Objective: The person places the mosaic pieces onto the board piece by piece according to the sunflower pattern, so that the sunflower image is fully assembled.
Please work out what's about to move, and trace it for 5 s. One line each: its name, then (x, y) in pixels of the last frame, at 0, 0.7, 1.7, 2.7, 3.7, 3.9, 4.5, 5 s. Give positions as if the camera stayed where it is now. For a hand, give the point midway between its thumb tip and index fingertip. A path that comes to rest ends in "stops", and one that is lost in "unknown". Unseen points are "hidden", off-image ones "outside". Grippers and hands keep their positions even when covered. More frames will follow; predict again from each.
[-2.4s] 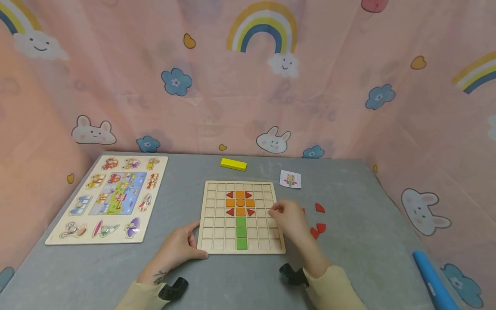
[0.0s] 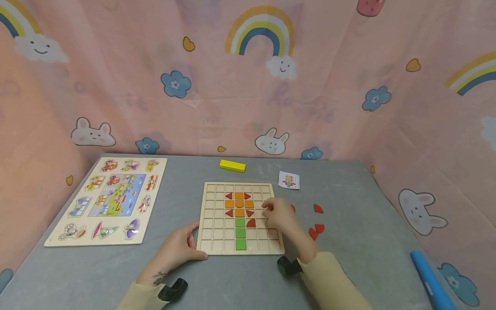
red quarter-circle mosaic piece: (318, 208) (315, 207) (259, 223) stops
red quarter-circle mosaic piece: (293, 209) (293, 209) (293, 209) (290, 210) (252, 231) stops
right hand: (271, 209) (323, 212) (267, 221) (299, 209) (260, 226) (258, 229) (259, 229) (315, 215)

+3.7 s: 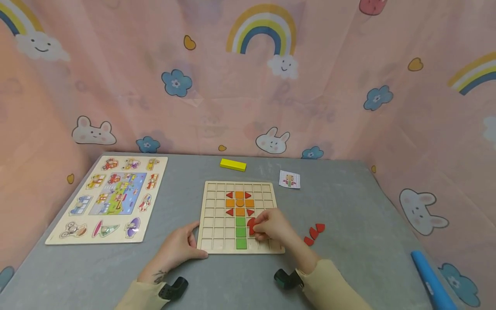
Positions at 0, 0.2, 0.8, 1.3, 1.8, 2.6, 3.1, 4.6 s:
red quarter-circle mosaic piece: (320, 227) (320, 227) (320, 227) (319, 227) (318, 226) (232, 220) stops
right hand: (261, 226) (258, 228) (259, 229) (316, 215) (328, 229) (240, 216) (237, 220) (321, 237)

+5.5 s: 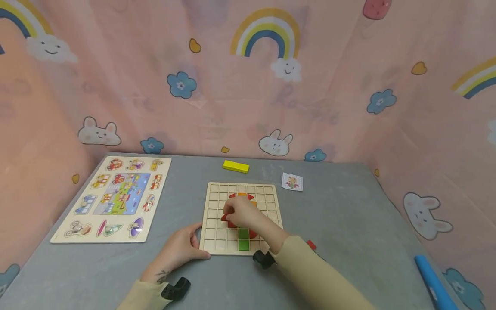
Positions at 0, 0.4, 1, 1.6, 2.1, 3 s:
red quarter-circle mosaic piece: (312, 245) (312, 245) (310, 244) (309, 243) (295, 230) (231, 233)
right hand: (235, 215) (230, 221) (263, 211) (316, 248) (301, 233) (240, 232)

